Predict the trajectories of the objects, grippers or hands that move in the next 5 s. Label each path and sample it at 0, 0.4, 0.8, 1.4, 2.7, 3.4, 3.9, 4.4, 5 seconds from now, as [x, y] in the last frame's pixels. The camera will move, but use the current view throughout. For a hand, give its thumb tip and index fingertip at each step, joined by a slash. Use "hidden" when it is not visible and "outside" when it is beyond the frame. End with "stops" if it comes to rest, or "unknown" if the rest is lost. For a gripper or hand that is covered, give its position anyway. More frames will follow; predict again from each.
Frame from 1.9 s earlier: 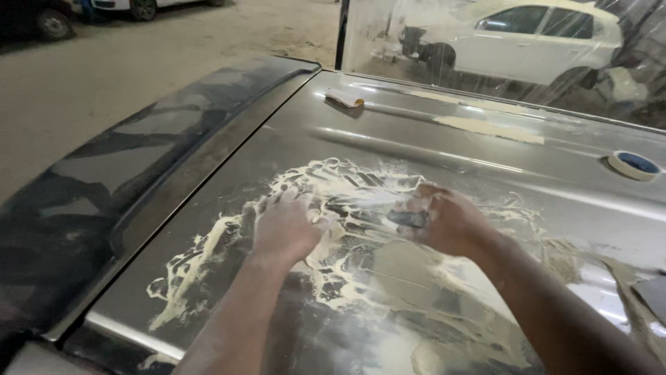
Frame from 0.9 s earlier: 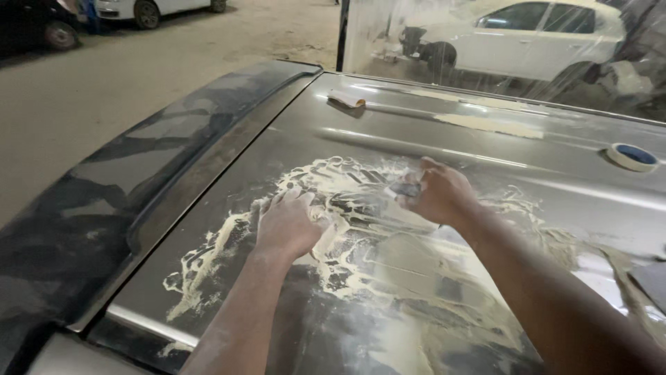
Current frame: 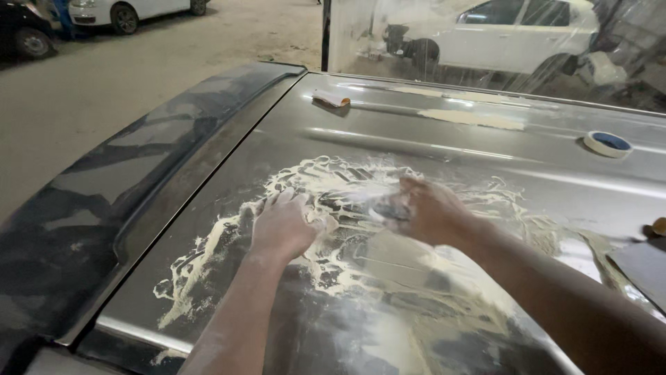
black sanding block with white sandpaper: [395, 208] [408, 209] [429, 214] [440, 194] [425, 193] [391, 191] [389, 194] [396, 208] [503, 224]
left hand: [324, 222]/[301, 196] [322, 223]/[301, 195] [326, 221]/[303, 195] [332, 223]/[307, 194] [338, 224]/[314, 195] [337, 232]/[318, 197] [335, 230]/[316, 194] [338, 225]/[318, 199] [397, 241]/[355, 196]
right hand: [382, 216]/[384, 194] [392, 220]/[393, 194] [412, 221]/[412, 197] [424, 206]/[448, 195] [408, 205]/[412, 188] [380, 206]/[381, 186] [380, 203]/[389, 180] [384, 218]/[387, 199] [514, 195]/[497, 200]

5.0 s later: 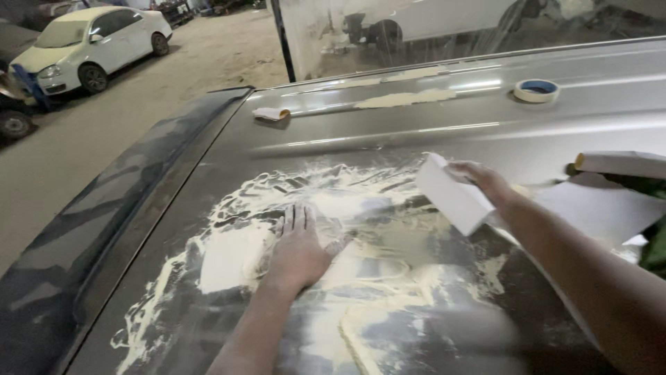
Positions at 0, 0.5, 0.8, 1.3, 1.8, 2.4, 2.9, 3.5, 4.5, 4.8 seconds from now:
black sanding block with white sandpaper: [454, 194] [441, 194] [436, 194] [435, 192] [427, 193] [430, 190] [429, 187] [432, 186] [391, 271] [387, 353]
left hand: [349, 237]/[306, 203] [439, 243]/[390, 198] [362, 215]/[313, 192] [442, 254]/[395, 204] [340, 262]/[285, 236] [412, 340]/[362, 285] [388, 374]/[313, 325] outside/[354, 341] [333, 359]/[321, 355] [203, 314]/[169, 301]
right hand: [454, 164]/[446, 172] [434, 162]/[425, 164] [432, 164]/[420, 161] [427, 159]/[414, 157] [420, 168]/[412, 164] [424, 164]/[414, 158] [423, 163]/[415, 159] [426, 160]/[417, 152] [376, 283]/[358, 265] outside/[346, 361]

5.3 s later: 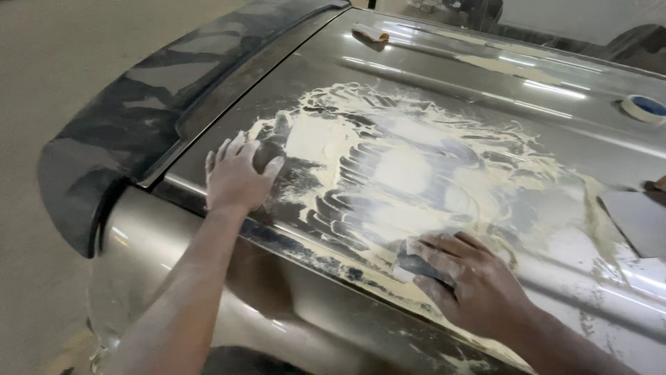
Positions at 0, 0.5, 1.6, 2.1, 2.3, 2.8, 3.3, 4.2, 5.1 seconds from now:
black sanding block with white sandpaper: [429, 267] [431, 282] [345, 216] [375, 228] [366, 224] [361, 224] [378, 257] [373, 237] [372, 245]
left hand: [279, 161]/[256, 143] [280, 164]/[257, 141] [344, 186]/[329, 170] [373, 226]/[364, 201] [368, 247]/[361, 196] [349, 245]/[350, 197] [349, 268]/[369, 225] [340, 256]/[362, 213] [345, 256]/[368, 216]
right hand: [413, 279]/[414, 249] [411, 291]/[401, 264] [341, 236]/[355, 201] [387, 258]/[396, 205] [375, 269]/[388, 195] [376, 252]/[380, 206] [396, 279]/[402, 235] [387, 274]/[403, 231] [387, 282]/[403, 243]

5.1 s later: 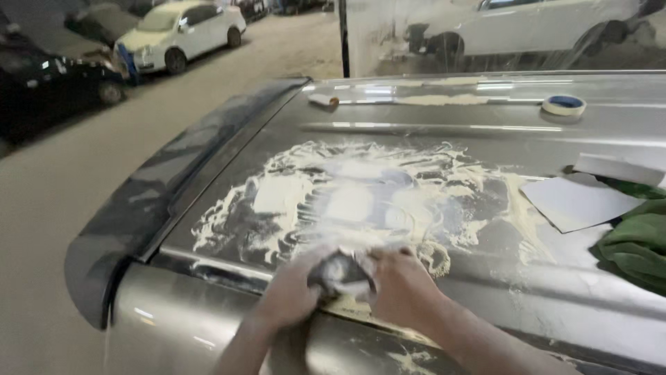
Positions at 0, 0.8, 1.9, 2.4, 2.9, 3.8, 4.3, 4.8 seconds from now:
black sanding block with white sandpaper: [340, 274] [340, 273] [341, 288] [359, 220] [371, 216] [367, 244] [364, 237] [379, 249]
left hand: [317, 288]/[332, 248] [318, 289]/[328, 247] [318, 296]/[331, 252] [333, 281]/[296, 253] [424, 324]/[379, 281] [304, 260]/[290, 247] [296, 229]/[280, 209] [299, 227]/[284, 209]
right hand: [358, 304]/[371, 267] [368, 301]/[376, 274] [362, 311]/[364, 267] [376, 229]/[380, 215] [390, 213]/[390, 213] [369, 273]/[384, 221] [353, 255]/[357, 225] [375, 275]/[371, 246]

